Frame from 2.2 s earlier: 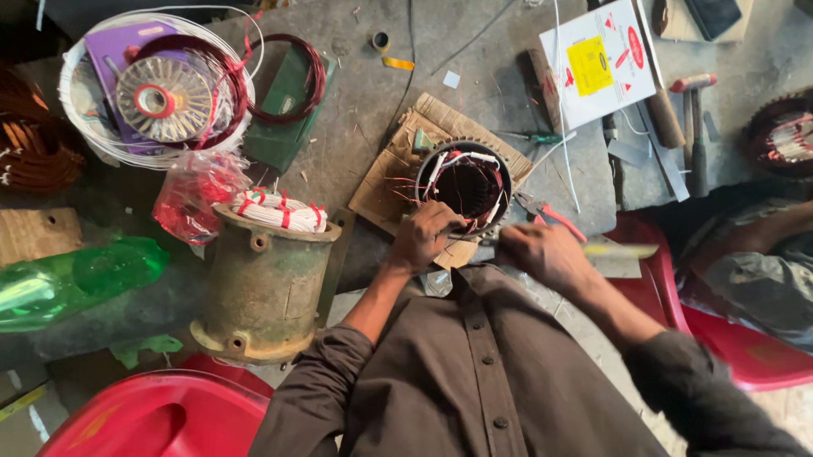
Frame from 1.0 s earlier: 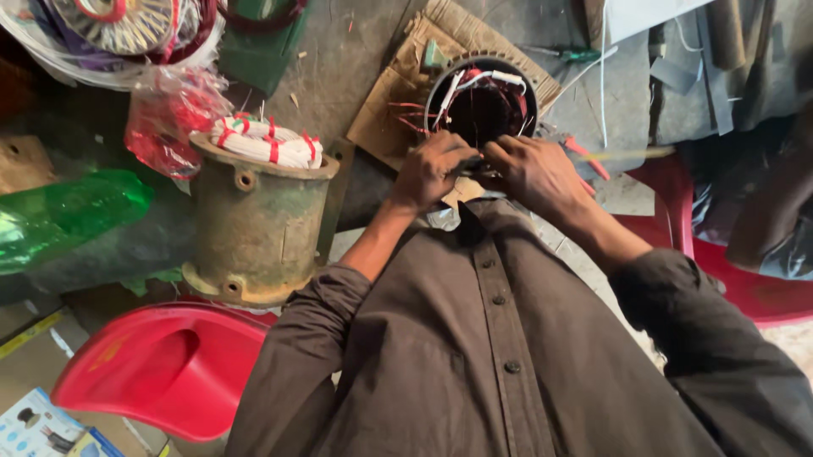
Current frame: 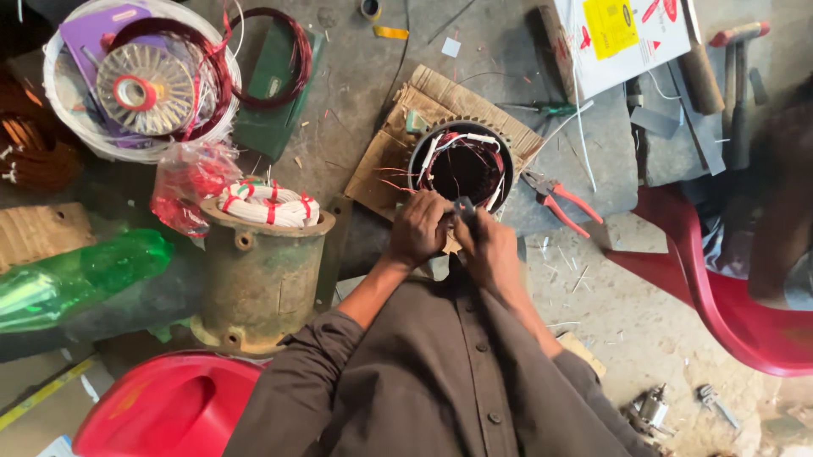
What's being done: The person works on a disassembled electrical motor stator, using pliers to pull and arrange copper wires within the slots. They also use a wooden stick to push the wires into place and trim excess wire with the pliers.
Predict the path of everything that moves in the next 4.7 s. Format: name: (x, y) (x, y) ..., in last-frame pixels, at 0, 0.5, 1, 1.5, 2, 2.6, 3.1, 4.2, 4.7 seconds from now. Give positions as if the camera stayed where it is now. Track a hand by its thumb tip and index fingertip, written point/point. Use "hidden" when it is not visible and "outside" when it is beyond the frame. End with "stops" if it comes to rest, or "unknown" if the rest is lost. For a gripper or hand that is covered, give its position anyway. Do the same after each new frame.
hacksaw blade with yellow end: (495, 254) (566, 318) (636, 376) (631, 215) (590, 211) (557, 219) (560, 275) (545, 261) (533, 257)
left hand: (447, 213)/(452, 207) (449, 211)/(453, 206) (454, 214)/(453, 208) (400, 209)/(384, 188) (442, 226)/(440, 207) (452, 209)/(453, 203) (436, 216)/(444, 192) (445, 225)/(450, 201) (461, 196)/(457, 189)
right hand: (461, 224)/(477, 226) (511, 287)/(525, 285) (569, 321)/(576, 303) (553, 211)/(548, 189) (493, 234)/(488, 205) (486, 236)/(477, 215) (490, 246)/(498, 229) (463, 252)/(470, 206) (480, 247)/(475, 219)

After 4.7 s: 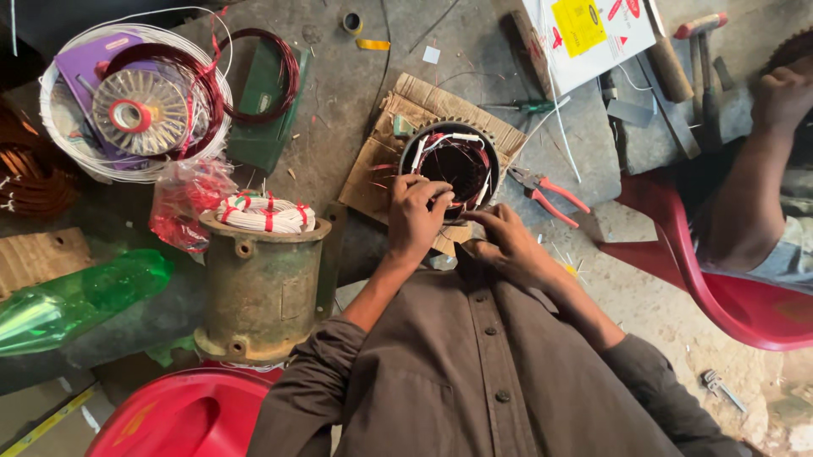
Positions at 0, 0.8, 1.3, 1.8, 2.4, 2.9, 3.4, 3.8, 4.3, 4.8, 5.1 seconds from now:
hacksaw blade with yellow end: (523, 248) (517, 215) (526, 211) (546, 242) (579, 189) (594, 255) (555, 276) (554, 228) (589, 144) (499, 73) (499, 73)
red-handled pliers: (545, 192) (545, 192) (545, 192) (545, 192) (545, 192) (545, 192) (545, 192) (545, 192) (545, 192) (545, 192) (561, 191)
long white insulation sleeve: (553, 83) (553, 83) (553, 83) (553, 83) (553, 83) (553, 83) (553, 83) (553, 83) (553, 83) (553, 83) (530, 54)
left hand: (450, 195)/(446, 188) (449, 196)/(446, 192) (447, 208)/(451, 202) (446, 209)/(451, 203) (440, 219)/(448, 209) (442, 228)/(442, 220) (403, 239)/(405, 238) (418, 238)/(414, 238) (404, 210)/(402, 202) (425, 215)/(433, 202) (525, 217)/(553, 200)
right hand: (472, 242)/(466, 215) (475, 213)/(483, 192) (498, 185)/(494, 179) (474, 235)/(487, 224) (475, 220)/(481, 210) (509, 252)/(529, 246) (507, 236)/(535, 235) (479, 192)/(506, 192) (612, 65)/(602, 78) (561, 152)/(578, 142) (554, 218)/(552, 207)

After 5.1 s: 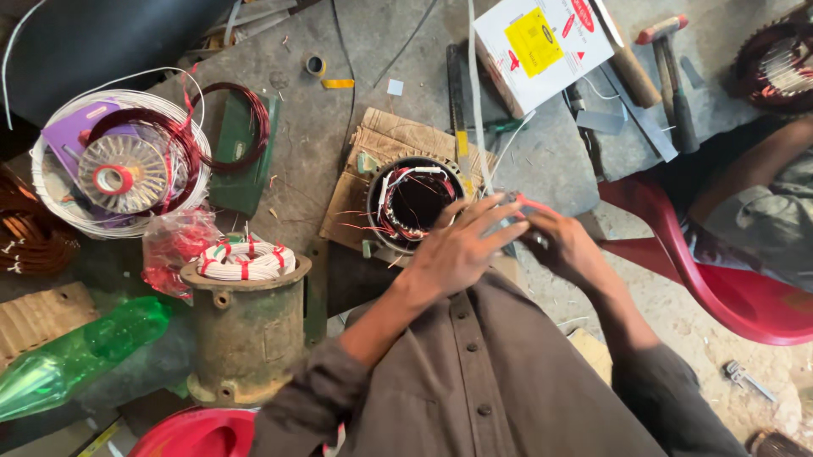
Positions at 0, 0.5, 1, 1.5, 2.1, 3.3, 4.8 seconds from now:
red-handled pliers: (531, 211) (513, 205) (544, 229) (537, 277) (535, 263) (544, 203) (526, 182)
long white insulation sleeve: (475, 89) (438, 80) (442, 104) (436, 103) (437, 106) (403, 103) hidden
short white sleeve piece: hidden (487, 155) (491, 190) (545, 205) (544, 213) (532, 210) (462, 150)
left hand: (490, 245)/(513, 227) (483, 197)/(498, 191) (466, 225)/(468, 218) (505, 226)/(504, 218) (502, 234)/(501, 226) (527, 209)/(532, 199) (492, 159)/(496, 153)
right hand: (527, 237)/(524, 227) (515, 222)/(520, 200) (538, 227)/(536, 222) (532, 313)/(527, 290) (538, 301)/(534, 281) (529, 203)/(531, 189) (496, 230)/(500, 229)

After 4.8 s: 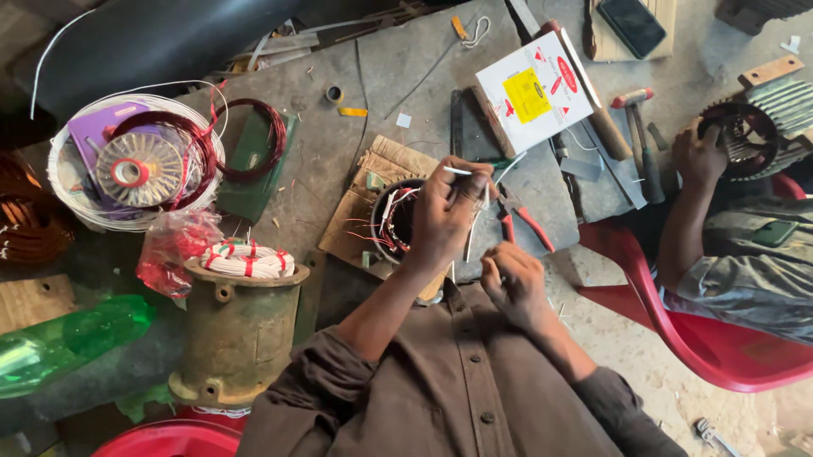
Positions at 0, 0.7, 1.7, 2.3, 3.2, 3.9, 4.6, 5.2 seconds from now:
short white sleeve piece: (465, 174) (436, 212) (402, 264) (458, 235) (508, 232) (502, 231) (487, 232) (474, 226)
white lead wire: (517, 160) (517, 160) (577, 142) (575, 150) (578, 151) (574, 151) stops
left hand: (491, 183)/(493, 180) (416, 196)/(427, 193) (414, 264)/(416, 258) (466, 233)/(461, 214) (469, 235)/(468, 227) (467, 234)/(466, 226) (459, 234)/(458, 219) (448, 232)/(446, 221)
right hand: (488, 252)/(492, 251) (500, 232)/(499, 240) (520, 212)/(550, 192) (498, 250)/(494, 252) (501, 233)/(498, 227) (491, 233)/(490, 225) (474, 235)/(473, 227) (456, 228)/(461, 222)

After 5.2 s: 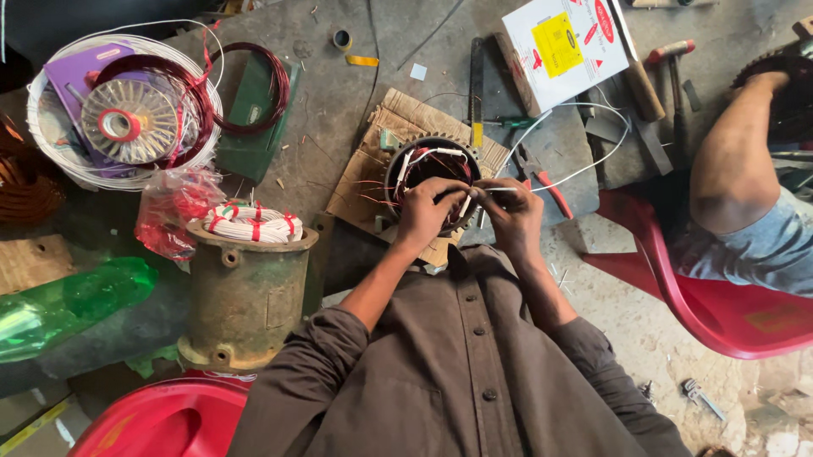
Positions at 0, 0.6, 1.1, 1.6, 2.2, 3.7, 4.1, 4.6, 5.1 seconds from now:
short white sleeve piece: (493, 189) (480, 203) (478, 203) (479, 202) hidden hidden (459, 219) (461, 207) (462, 210)
left hand: (464, 195)/(461, 184) (451, 190)/(453, 179) (464, 191)/(462, 180) (464, 192)/(465, 179) (463, 211)/(457, 204) (445, 212)/(439, 223) (452, 224)/(445, 224) (468, 197)/(456, 196) (416, 230)/(426, 231)
right hand: (474, 192)/(479, 185) (465, 205)/(468, 198) (468, 205)/(475, 198) (470, 205)/(472, 196) (470, 211)/(474, 202) (462, 214)/(467, 200) (459, 231)/(452, 239) (456, 227)/(455, 221) (454, 232)/(452, 230)

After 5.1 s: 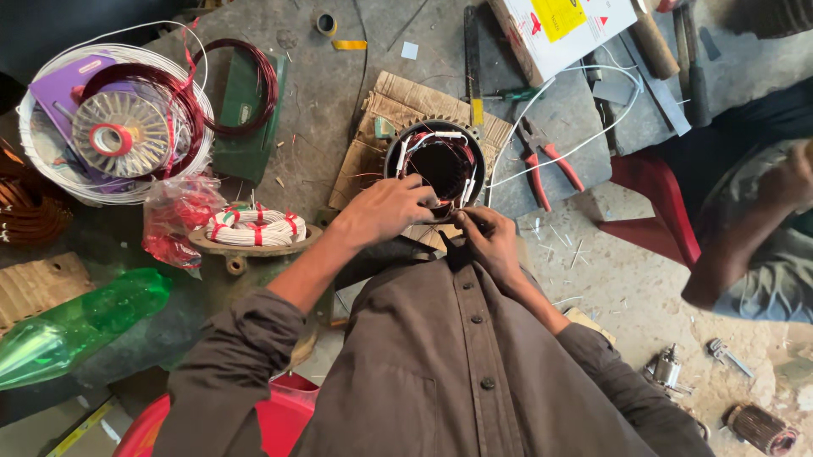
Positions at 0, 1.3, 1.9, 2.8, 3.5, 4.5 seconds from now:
left hand: (420, 217)/(431, 218) (467, 202)/(459, 201) (466, 194)/(463, 187) (462, 198)/(449, 195) (464, 196)/(446, 188) (462, 205)/(452, 188)

